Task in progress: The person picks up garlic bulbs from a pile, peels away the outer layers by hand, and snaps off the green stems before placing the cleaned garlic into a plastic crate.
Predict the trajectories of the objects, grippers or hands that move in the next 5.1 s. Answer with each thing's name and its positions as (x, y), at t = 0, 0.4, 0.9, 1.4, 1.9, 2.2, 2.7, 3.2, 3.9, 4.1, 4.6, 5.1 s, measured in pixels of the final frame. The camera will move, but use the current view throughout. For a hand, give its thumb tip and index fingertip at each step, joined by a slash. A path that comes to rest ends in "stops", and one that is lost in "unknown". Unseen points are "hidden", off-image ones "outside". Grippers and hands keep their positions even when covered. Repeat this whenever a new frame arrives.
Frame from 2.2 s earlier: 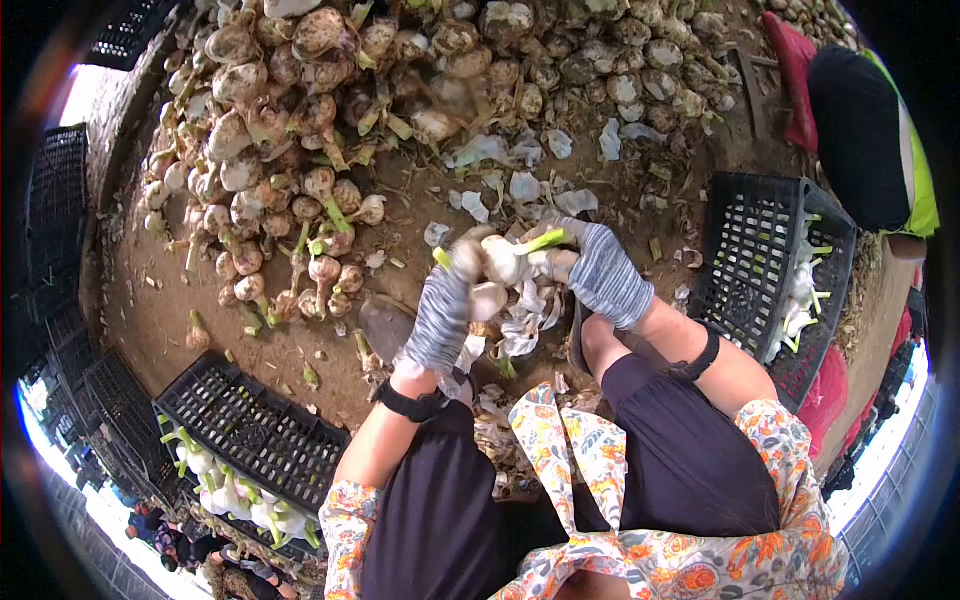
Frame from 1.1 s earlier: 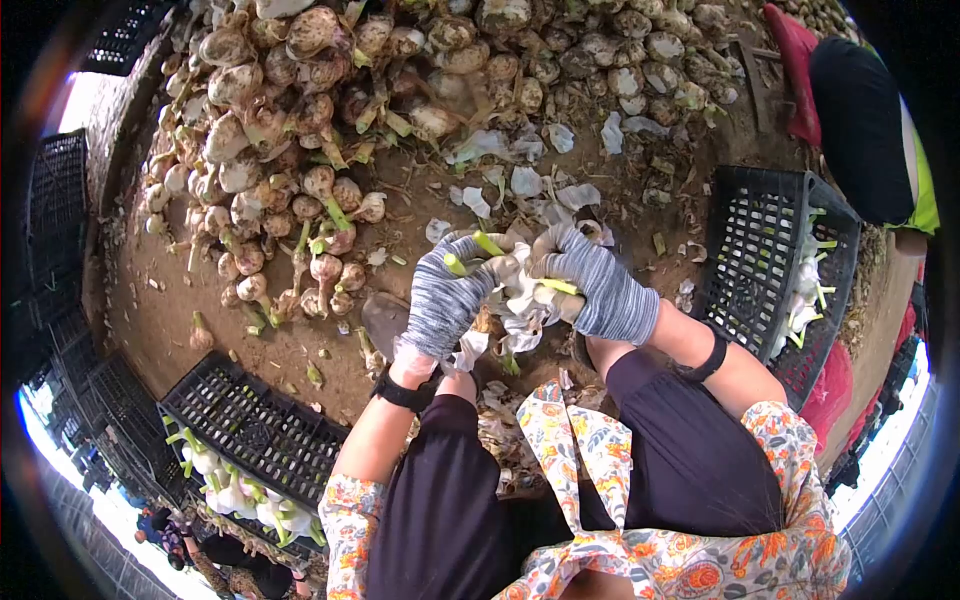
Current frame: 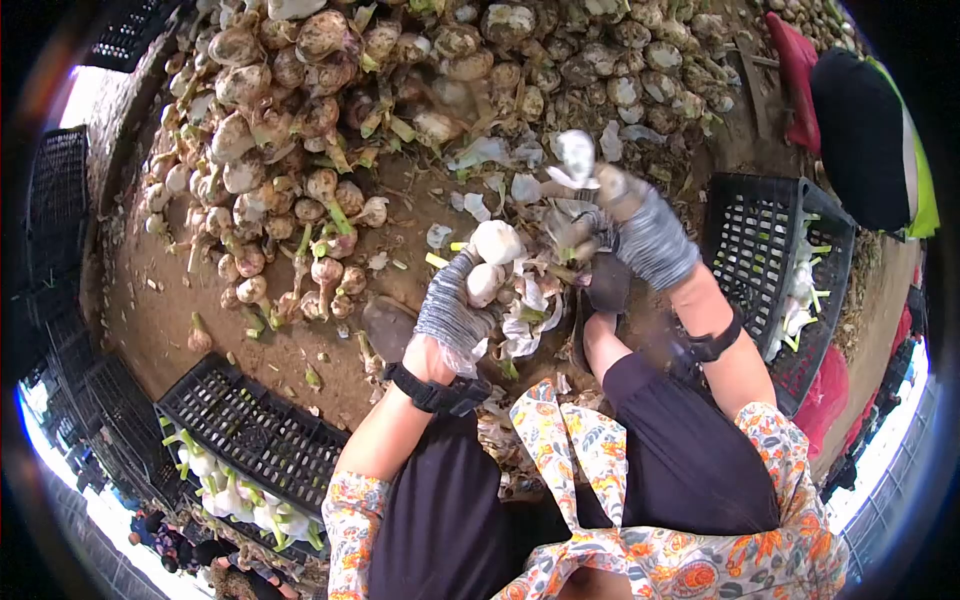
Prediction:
small peeled garlic bulb: (483, 282) (656, 274) hidden hidden hidden hidden hidden hidden hidden hidden hidden hidden
white garlic bulb with green stem: (495, 243) (644, 224) hidden hidden hidden hidden hidden hidden hidden hidden hidden hidden
large garlic bulb with stem: (326, 271) (326, 271) (326, 271) (324, 271) (496, 262) (510, 264) (497, 267) (498, 270) (522, 274) (514, 268) (518, 275) (518, 264)
left hand: (476, 250)/(496, 244) (641, 389)/(611, 255) (345, 315)/(321, 305) (325, 294)/(311, 277) (507, 284)/(469, 228) (538, 298)/(496, 230) (462, 247)/(505, 246) (499, 264)/(501, 232) (514, 294)/(504, 244) (497, 287)/(494, 237) (482, 281)/(495, 253) (509, 278)/(497, 252)
right hand: (592, 192)/(568, 172) (663, 211)/(616, 223) (783, 217)/(778, 200) (480, 308)/(465, 279) (513, 253)/(511, 239) (530, 251)/(529, 226) (541, 272)/(533, 242) (537, 280)/(528, 275) (536, 258)/(529, 230) (556, 256)/(538, 249) (586, 232)/(579, 213) (550, 252)/(544, 233)

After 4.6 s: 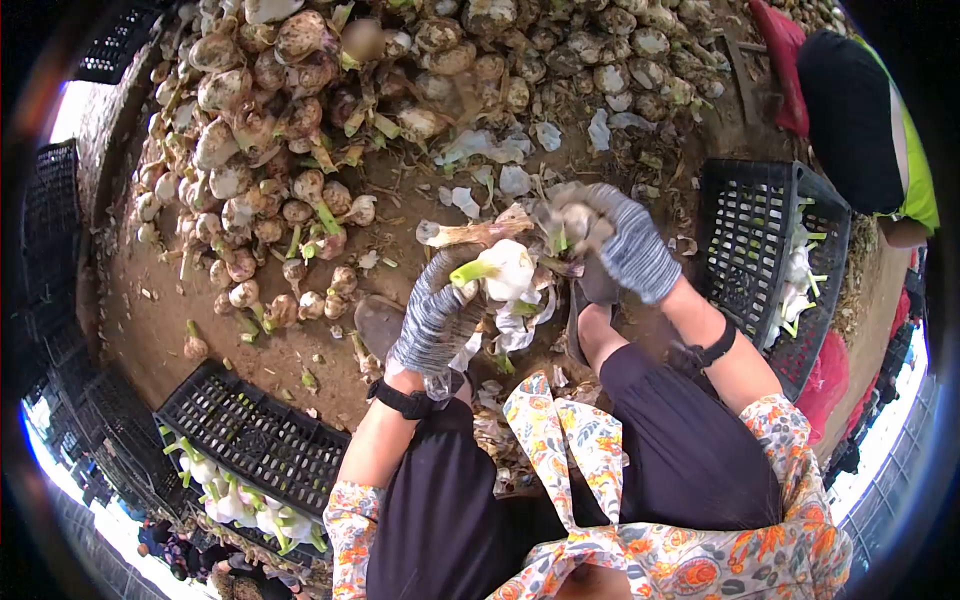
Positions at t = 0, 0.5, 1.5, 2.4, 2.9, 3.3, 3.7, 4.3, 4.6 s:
large garlic bulb with stem: (506, 268) (506, 258) (610, 266) hidden hidden hidden hidden hidden hidden
garlic bulb with stem: (343, 279) (343, 279) (343, 279) (441, 260) (498, 250) (499, 254) (482, 262) (502, 260) (499, 261)
left hand: (468, 276)/(482, 248) (497, 272)/(484, 247) (484, 275)/(484, 257) (496, 279)/(499, 247) (519, 280)/(489, 225) (525, 283)/(491, 228) (440, 232)/(493, 243) (488, 260)/(487, 240) (460, 267)/(471, 245)
right hand: (574, 222)/(567, 204) (537, 244)/(531, 225) (604, 285)/(592, 212) (490, 290)/(498, 253) (521, 233)/(511, 224) (523, 239)/(512, 229) (522, 275)/(515, 247) (537, 256)/(525, 239) (570, 243)/(549, 257)

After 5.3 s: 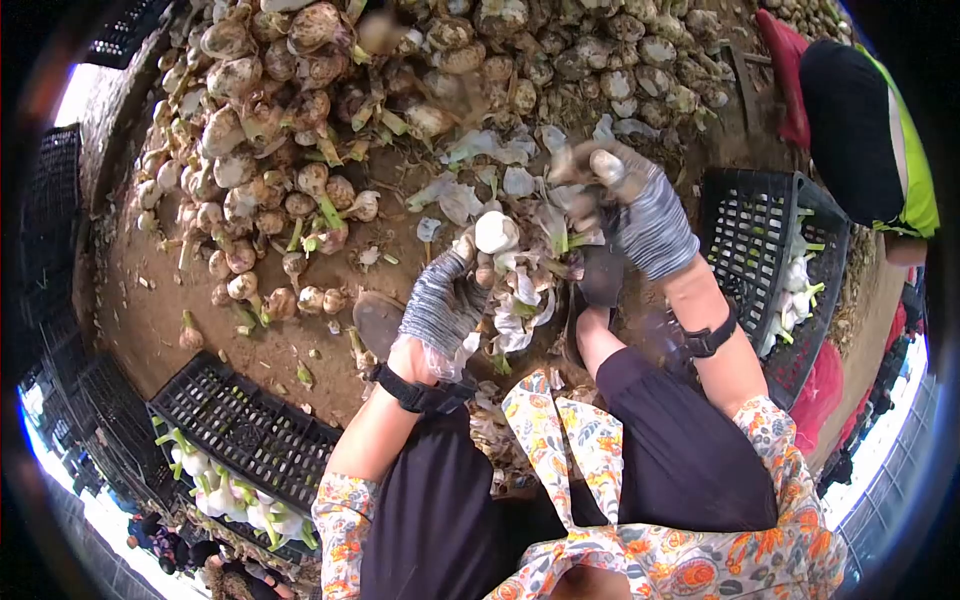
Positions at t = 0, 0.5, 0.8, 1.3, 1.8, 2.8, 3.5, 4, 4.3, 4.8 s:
garlic bulb with stem: (497, 232) (769, 226) hidden hidden hidden hidden hidden hidden hidden hidden
small garlic bulb with long stem: (365, 206) (365, 206) (365, 206) (473, 260) (501, 256) (501, 258) (514, 263) (504, 248) (516, 255) (482, 229)
left hand: (464, 239)/(482, 230) (405, 253)/(394, 243) (381, 237)/(359, 207) (456, 276)/(465, 250) (519, 285)/(492, 230) (511, 251)/(499, 230) (518, 264)/(508, 229) (479, 253)/(475, 226) (497, 261)/(490, 240) (453, 236)/(461, 222)
right hand: (595, 175)/(575, 163) (764, 216)/(773, 195) (806, 243)/(819, 227) (509, 258)/(498, 237) (526, 246)/(521, 231) (542, 255)/(530, 245) (544, 270)/(527, 231) (555, 242)/(549, 207) (546, 226)/(542, 214) (604, 266)/(575, 242)

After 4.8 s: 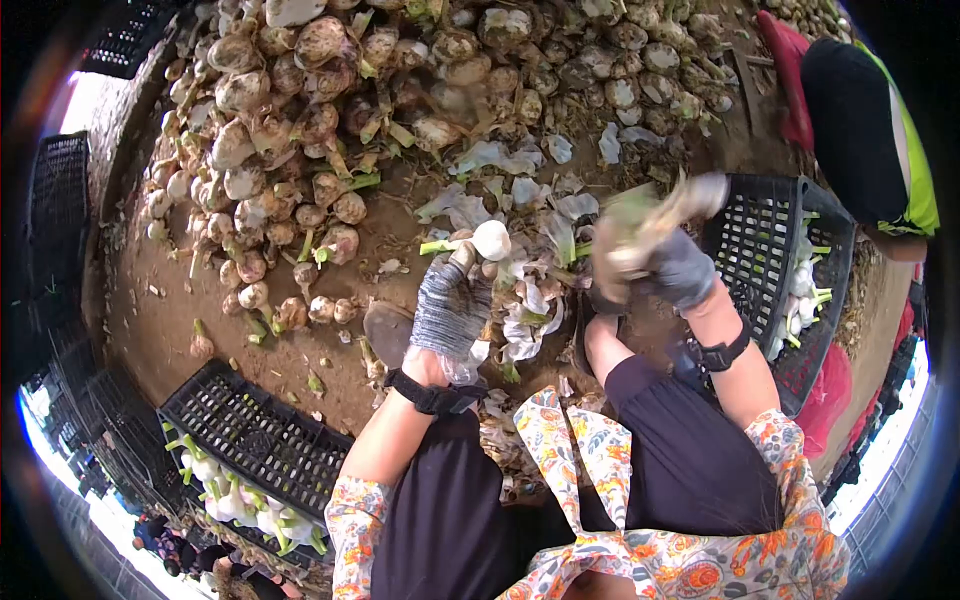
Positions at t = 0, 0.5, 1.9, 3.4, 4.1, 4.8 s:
small garlic bulb with long stem: (490, 240) (577, 301) hidden hidden hidden hidden
garlic bulb with stem: (345, 310) (345, 310) (338, 303) (488, 268) (500, 268) (505, 263)
left hand: (462, 248)/(470, 234) (531, 297)/(533, 287) (335, 317)/(342, 291) (453, 232)/(501, 273) (463, 262)/(515, 255) (490, 266)/(483, 241)
right hand: (610, 277)/(582, 254) (581, 327)/(563, 287) (802, 243)/(808, 224) (527, 275)/(519, 243) (547, 255)/(520, 244) (572, 235)/(563, 205)

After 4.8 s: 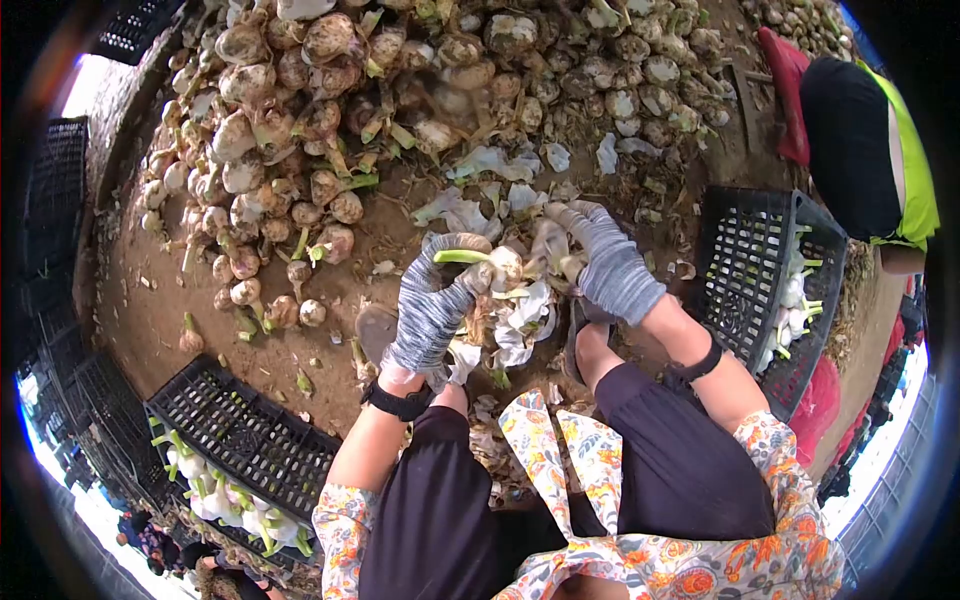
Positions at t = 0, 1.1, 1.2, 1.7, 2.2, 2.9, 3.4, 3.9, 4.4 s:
garlic bulb with stem: (502, 267) (522, 266) (522, 268) (498, 280) (500, 263) (500, 256) (522, 258) (541, 278) (525, 270)
left hand: (487, 269)/(481, 245) (539, 294)/(507, 233) (535, 296)/(503, 239) (485, 238)/(497, 295) (464, 244)/(499, 244) (498, 266)/(483, 238) (513, 280)/(508, 234) (520, 288)/(522, 258) (513, 281)/(505, 257)
right hand: (569, 242)/(561, 212) (538, 263)/(539, 243) (537, 261)/(536, 245) (541, 288)/(532, 269) (531, 268)/(522, 246) (544, 255)/(542, 217) (564, 256)/(558, 236) (623, 232)/(595, 226) (541, 266)/(532, 238)

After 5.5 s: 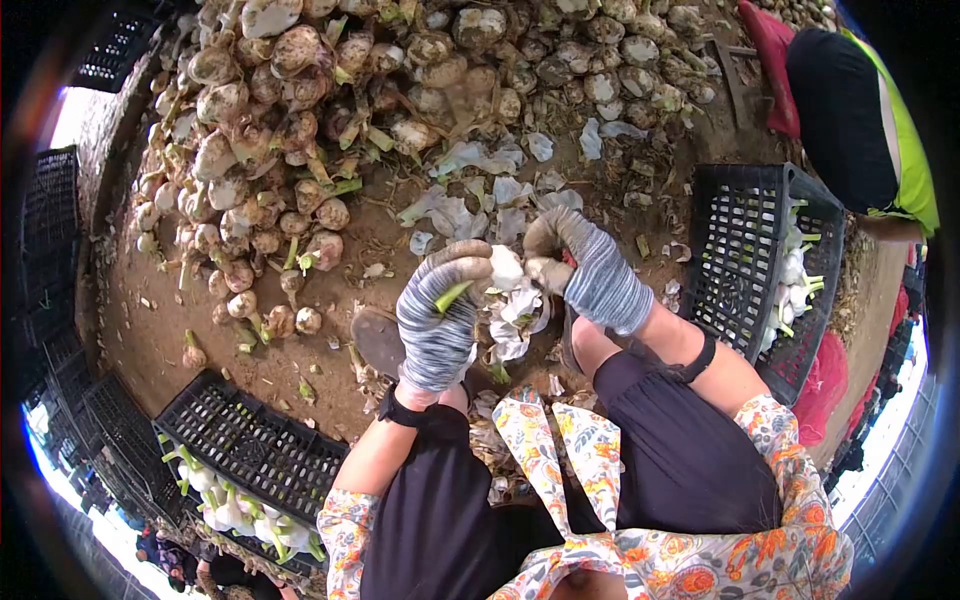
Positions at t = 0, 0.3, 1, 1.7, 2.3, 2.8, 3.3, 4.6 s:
garlic bulb with stem: (506, 268) (509, 276) (508, 274) (494, 270) (820, 245) hidden hidden hidden
dirty garlic bulb: (307, 319) (307, 319) (307, 319) (307, 319) (307, 319) (329, 301) (481, 277) (486, 263)
left hand: (486, 282)/(490, 269) (490, 289)/(488, 281) (485, 288)/(490, 288) (476, 278)/(465, 263) (337, 326)/(318, 316) (342, 310)/(316, 296) (493, 296)/(471, 252) (496, 280)/(465, 230)
right hand: (532, 268)/(529, 246) (531, 252)/(523, 240) (531, 260)/(528, 250) (525, 287)/(512, 265) (778, 210)/(767, 194) (534, 294)/(532, 286) (482, 260)/(490, 250) (518, 252)/(501, 250)

